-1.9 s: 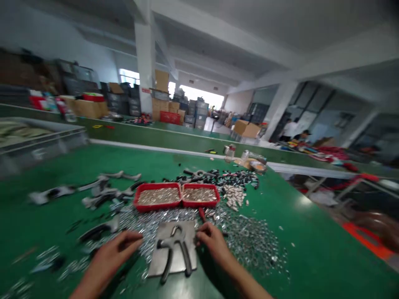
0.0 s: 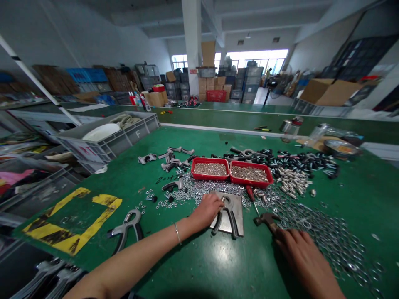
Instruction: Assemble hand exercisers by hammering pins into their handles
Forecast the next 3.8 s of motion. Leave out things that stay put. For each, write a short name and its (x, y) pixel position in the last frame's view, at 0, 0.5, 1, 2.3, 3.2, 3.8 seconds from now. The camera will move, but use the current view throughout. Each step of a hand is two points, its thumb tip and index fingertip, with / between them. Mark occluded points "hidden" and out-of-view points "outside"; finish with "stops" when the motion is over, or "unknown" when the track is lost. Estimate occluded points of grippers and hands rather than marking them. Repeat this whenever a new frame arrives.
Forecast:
wooden-handled claw hammer: (276, 231) (274, 218) (243, 207) (258, 223) (258, 224) (253, 199)
right hand: (277, 241)/(276, 236) (274, 226)/(275, 233) (240, 206)/(244, 219) (253, 219)/(252, 228) (254, 219)/(252, 228) (251, 199)/(251, 208)

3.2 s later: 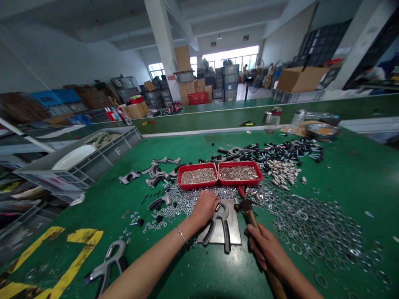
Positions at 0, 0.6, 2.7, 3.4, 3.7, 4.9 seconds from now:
wooden-handled claw hammer: (254, 228) (244, 203) (260, 261) stops
gray and black hand exerciser: (219, 220) (217, 221) (105, 265) stops
gray and black exerciser handle: (160, 201) (160, 201) (166, 184) (195, 199) (186, 195) (202, 240)
small metal spring: hidden hidden hidden (251, 204) (234, 212) (217, 246)
left hand: (220, 201)/(217, 203) (211, 205)/(213, 199) (169, 189)/(167, 190) (190, 198)/(196, 197) (194, 198)/(195, 198) (214, 244)/(217, 239)
right hand: (249, 224)/(249, 234) (241, 204)/(243, 214) (283, 191)/(281, 192) (251, 199)/(252, 198) (236, 211)/(238, 212) (223, 242)/(222, 240)

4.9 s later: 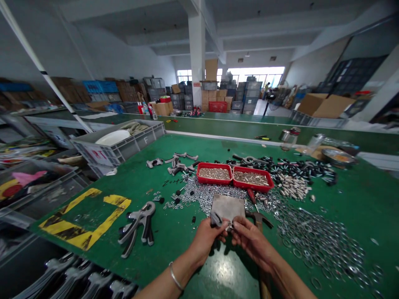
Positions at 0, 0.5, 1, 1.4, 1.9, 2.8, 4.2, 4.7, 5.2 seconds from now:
gray and black exerciser handle: (216, 222) (217, 219) (224, 214) (225, 231) (242, 243) (233, 204) hidden hidden (228, 211)
small metal spring: (230, 227) (242, 214) (237, 213) (241, 216) (242, 221) (231, 192) hidden hidden (221, 190)
left hand: (229, 223)/(229, 223) (222, 224)/(222, 210) (228, 217)/(224, 206) (234, 220)/(232, 222) (247, 236)/(247, 233) (237, 193)/(236, 197) unknown
right hand: (236, 224)/(234, 224) (242, 218)/(241, 214) (234, 212)/(235, 209) (237, 217)/(237, 216) (241, 222)/(241, 221) (243, 198)/(238, 201) unknown

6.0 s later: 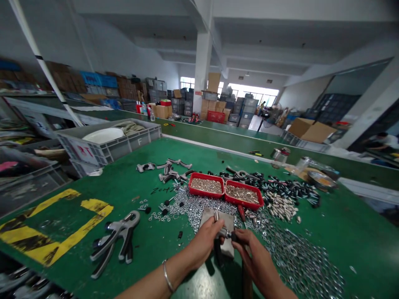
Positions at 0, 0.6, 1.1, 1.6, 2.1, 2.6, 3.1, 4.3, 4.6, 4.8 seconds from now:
wooden-handled claw hammer: (247, 281) (247, 281) (247, 281) (247, 281) (247, 281) (247, 281) (247, 281) (247, 281) (249, 266) (249, 266)
gray and black exerciser handle: (218, 245) (221, 231) (214, 229) (216, 224) (215, 223) (218, 225) (219, 224) (223, 231) (219, 228) (215, 225)
small metal spring: (216, 216) (218, 217) (211, 218) (212, 214) (212, 212) (214, 216) (216, 211) (223, 224) (226, 223) (227, 222)
black knob adjustment screw: (233, 236) (226, 236) (220, 236) (224, 225) (224, 226) (225, 230) (227, 227) (223, 241) (221, 236) (222, 235)
left hand: (226, 220)/(227, 227) (222, 222)/(221, 225) (216, 221)/(216, 225) (218, 216)/(218, 218) (216, 215)/(216, 219) (221, 218)/(218, 221) (219, 213)/(220, 217) (227, 227)/(227, 228) (235, 217)/(233, 211) (238, 194)/(237, 194)
right hand: (237, 244)/(234, 239) (230, 225)/(223, 255) (223, 232)/(214, 257) (225, 222)/(221, 236) (218, 229)/(220, 235) (229, 222)/(222, 250) (223, 229)/(224, 231) (228, 235)/(220, 249) (244, 266)/(243, 259) (246, 281)/(249, 259)

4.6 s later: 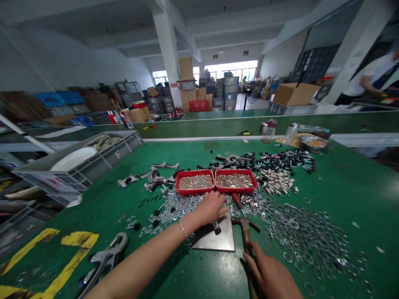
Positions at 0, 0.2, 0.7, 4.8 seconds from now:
wooden-handled claw hammer: (249, 255) (249, 254) (256, 245) (251, 232)
gray and black exerciser handle: (214, 223) (209, 220) (209, 220) (215, 259)
small metal spring: (219, 216) (222, 214) (222, 214) (228, 233)
left hand: (228, 207)/(225, 201) (228, 181)/(228, 181) (226, 182)/(226, 183) (216, 287)/(215, 254)
right hand: (245, 255)/(244, 247) (248, 270)/(249, 245) (256, 257)/(255, 245) unknown

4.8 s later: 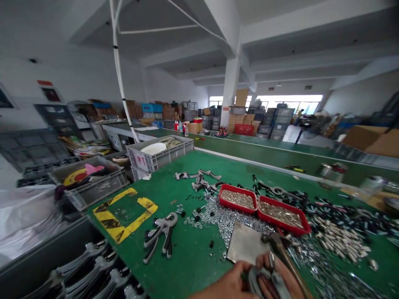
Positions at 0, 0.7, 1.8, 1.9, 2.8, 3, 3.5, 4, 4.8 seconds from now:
wooden-handled claw hammer: (291, 266) (291, 266) (291, 266) (291, 266) (291, 266) (291, 266) (291, 266) (291, 266) (289, 254)
gray and black exerciser handle: (252, 280) (245, 292) outside (242, 281) (249, 258) (249, 258) (249, 258) (249, 261) (248, 263)
hooked gray exerciser handle: hidden outside outside (264, 282) (240, 244) (240, 244) (240, 244) (248, 237) (251, 235)
small metal spring: (272, 261) hidden outside (272, 263) (258, 242) stops
left hand: outside/(254, 275) (256, 263)/(256, 276) outside/(277, 293) (269, 288)/(266, 259) (271, 209)/(271, 212) (267, 206)/(270, 207) (244, 222)/(241, 220) (252, 238)/(251, 241) (257, 250)/(254, 245)

